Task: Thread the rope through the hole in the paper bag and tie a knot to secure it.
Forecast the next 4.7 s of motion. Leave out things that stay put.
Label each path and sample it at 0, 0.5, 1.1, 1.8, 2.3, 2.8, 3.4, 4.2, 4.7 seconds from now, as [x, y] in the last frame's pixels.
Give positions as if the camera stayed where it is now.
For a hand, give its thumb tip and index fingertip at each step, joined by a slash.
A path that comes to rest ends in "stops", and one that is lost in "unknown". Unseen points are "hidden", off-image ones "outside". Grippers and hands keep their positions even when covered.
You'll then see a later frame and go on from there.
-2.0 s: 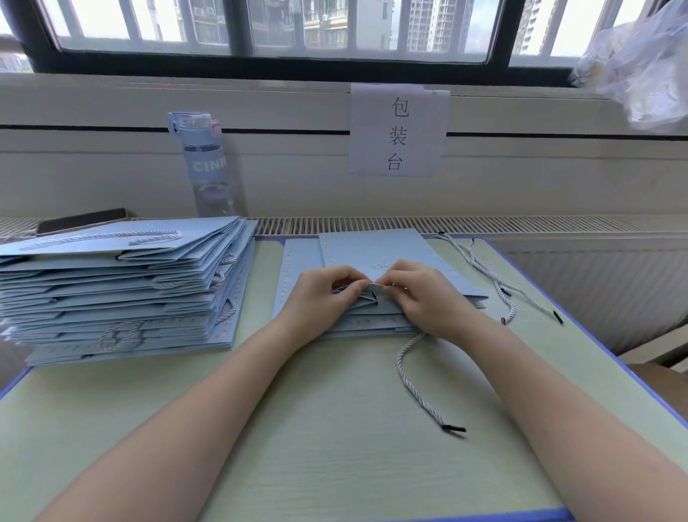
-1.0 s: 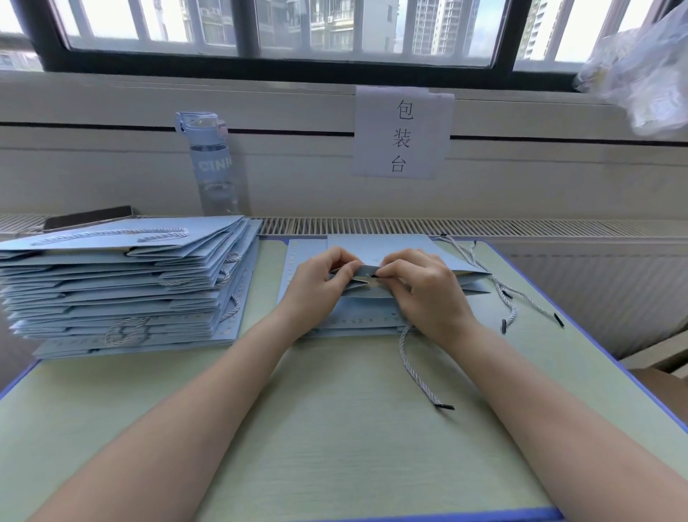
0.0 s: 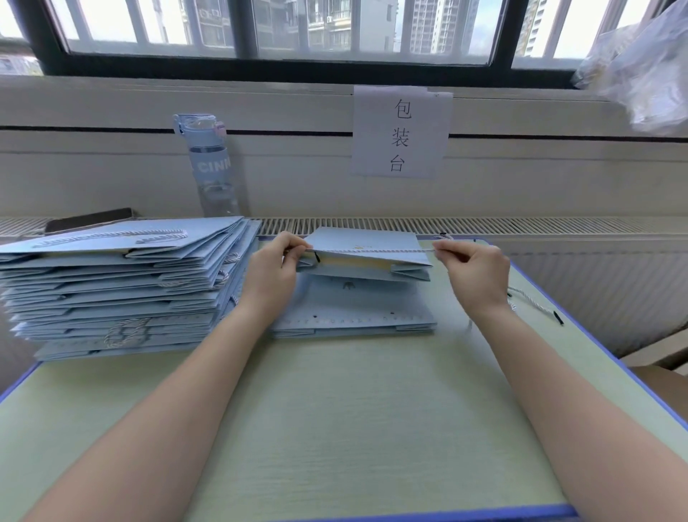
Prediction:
light blue paper bag: [363, 252] [362, 260] [362, 260] [362, 260] [362, 257] [361, 265] [354, 266] [348, 261] [359, 240]
braided rope with black tips: [414, 251] [393, 284] [371, 280] [341, 265] [378, 270] [371, 278] [365, 290] [366, 280] [330, 212]
left hand: [296, 247]/[308, 250] [316, 258]/[318, 266] [368, 282]/[372, 276] [313, 248]/[322, 245] [372, 290]/[380, 291] [359, 303]/[351, 303] [366, 316]/[369, 310] [364, 276]/[353, 281] [373, 263]/[372, 263]
right hand: [439, 248]/[436, 241] [418, 255]/[414, 248] [385, 269]/[378, 262] [390, 286]/[387, 290] [396, 272]/[396, 279] [404, 282]/[400, 283] [382, 298]/[378, 298] [377, 281]/[371, 288] [408, 247]/[403, 267]

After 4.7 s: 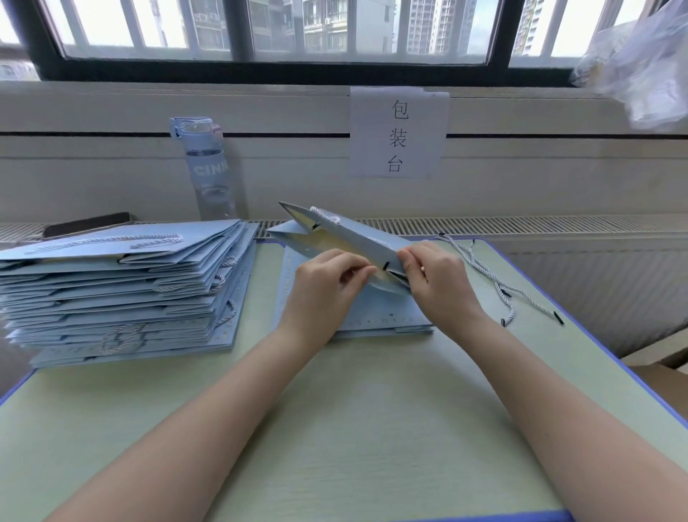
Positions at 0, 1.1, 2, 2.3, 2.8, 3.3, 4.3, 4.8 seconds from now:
light blue paper bag: [355, 242] [358, 252] [360, 266] [361, 269] [374, 270] [383, 270] [381, 267] [372, 251]
braided rope with black tips: [326, 214] hidden [354, 273] [356, 258] [366, 271] [391, 269] [360, 281] [362, 254]
left hand: [370, 265]/[369, 265] [354, 267]/[353, 250] [360, 296]/[356, 299] [334, 299]/[359, 286] [370, 305]/[367, 285] [335, 280]/[331, 280] [353, 314]/[342, 282] [330, 264]/[333, 253]
right hand: [405, 249]/[401, 269] [399, 258]/[393, 264] [392, 276]/[391, 282] [398, 261]/[396, 269] [404, 274]/[399, 258] [420, 250]/[416, 249] [377, 308]/[372, 298] [383, 264]/[389, 240]

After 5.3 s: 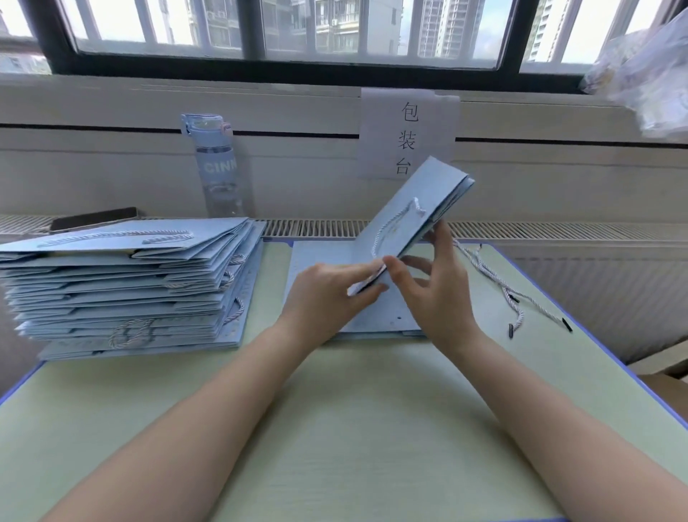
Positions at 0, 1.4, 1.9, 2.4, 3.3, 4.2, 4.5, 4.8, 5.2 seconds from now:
light blue paper bag: [409, 223] [371, 270] stops
braided rope with black tips: [499, 283] [476, 264] [464, 259] [407, 252] [384, 280] [428, 270] [419, 283] [435, 294] [434, 296]
left hand: [383, 279]/[384, 262] [353, 294]/[353, 287] [358, 291]/[358, 278] [351, 257]/[357, 275] [372, 283]/[364, 275] [369, 315]/[357, 323] [362, 313]/[347, 282] [360, 305]/[352, 287] [371, 318]/[344, 300]
right hand: [385, 255]/[413, 213] [488, 298]/[471, 283] [459, 242]/[455, 213] [445, 254]/[430, 237] [388, 278]/[374, 277] [410, 264]/[406, 261] [404, 279]/[395, 278] [395, 289]/[381, 283] [389, 290]/[382, 289]

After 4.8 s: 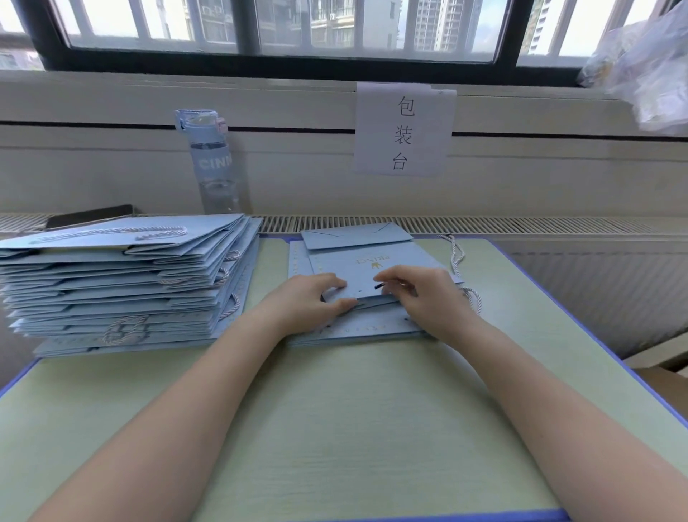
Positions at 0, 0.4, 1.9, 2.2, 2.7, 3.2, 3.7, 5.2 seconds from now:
light blue paper bag: [369, 264] [366, 266] [378, 272] [381, 269] [380, 270] [379, 270] [382, 270] [385, 272]
braided rope with black tips: [430, 288] [429, 291] [421, 297] [396, 287] [384, 296] [383, 296] [388, 296] [395, 262]
left hand: [355, 300]/[348, 282] [366, 313]/[339, 296] [355, 303]/[351, 292] [353, 295]/[366, 286] [356, 287]/[364, 297] [357, 285]/[361, 296] [359, 286]/[366, 298] [304, 283]/[349, 276]
right hand: [390, 284]/[376, 278] [384, 285]/[377, 284] [377, 289]/[357, 282] [381, 287]/[363, 264] [366, 299]/[361, 297] [365, 299]/[363, 299] [369, 296]/[364, 297] [433, 250]/[424, 245]

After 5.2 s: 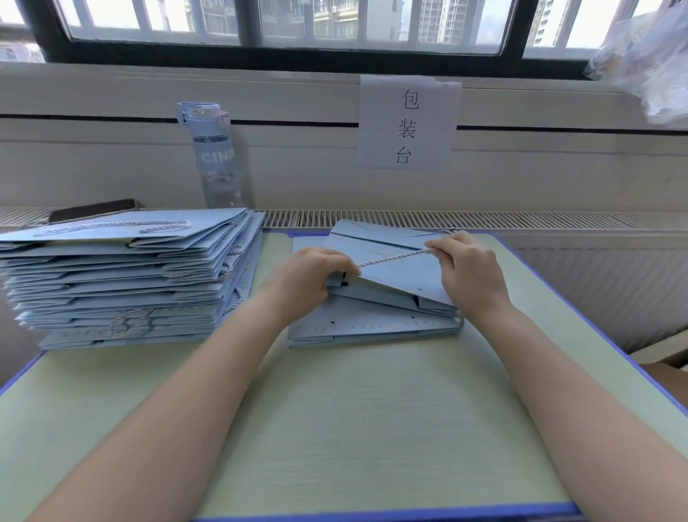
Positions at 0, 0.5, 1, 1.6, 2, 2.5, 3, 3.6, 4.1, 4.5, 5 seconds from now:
light blue paper bag: [389, 267] [366, 264] [357, 264] [357, 264] [362, 268] [360, 267] [358, 266] [355, 261] [355, 247] [345, 245] [358, 249]
braided rope with black tips: [400, 256] [400, 250] [381, 264] [364, 259] [362, 262] [364, 261] [363, 259] [371, 262] [387, 264] [377, 267] [380, 265]
left hand: [308, 277]/[354, 271] [279, 263]/[309, 254] [391, 271]/[389, 254] [369, 295]/[364, 272] [367, 305]/[361, 290] [375, 299]/[378, 289] [382, 279]/[370, 286] [372, 273]/[364, 269] [376, 266]/[375, 263] [373, 268]/[372, 270] [372, 263]/[361, 253]
right hand: [438, 244]/[428, 240] [496, 237]/[488, 233] [399, 249]/[380, 234] [389, 262]/[385, 261] [388, 277]/[385, 278] [389, 291]/[382, 291] [390, 267]/[383, 280] [387, 275]/[380, 278] [407, 250]/[398, 256] [394, 257]/[386, 259] [407, 250]/[397, 252]

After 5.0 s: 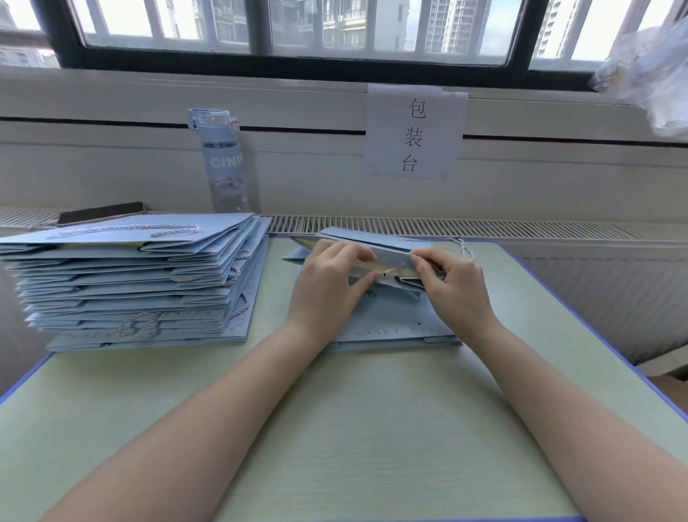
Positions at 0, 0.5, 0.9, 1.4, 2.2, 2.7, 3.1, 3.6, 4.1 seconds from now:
light blue paper bag: [365, 256] [366, 270] [371, 272] [375, 274] [388, 232] [363, 195] [404, 222] [384, 242] [394, 237]
braided rope with black tips: hidden hidden hidden hidden [387, 297] [380, 270] [394, 296] [378, 291] hidden
braided rope with black tips: [387, 272] [368, 263] [390, 266] [404, 263] [387, 225] [365, 178] [394, 226] [388, 230] [382, 234]
left hand: [379, 271]/[368, 260] [365, 281]/[368, 287] [375, 284]/[375, 295] [384, 310]/[376, 285] [364, 245]/[366, 241] [337, 218]/[341, 206] [395, 286]/[405, 258] [377, 244]/[378, 198] [340, 240]/[340, 244]
right hand: [414, 258]/[404, 260] [390, 282]/[384, 269] [421, 271]/[410, 257] [424, 265]/[405, 249] [468, 255]/[452, 250] [412, 246]/[405, 238] [418, 247]/[410, 251] [399, 253]/[387, 233] [390, 270]/[376, 262]

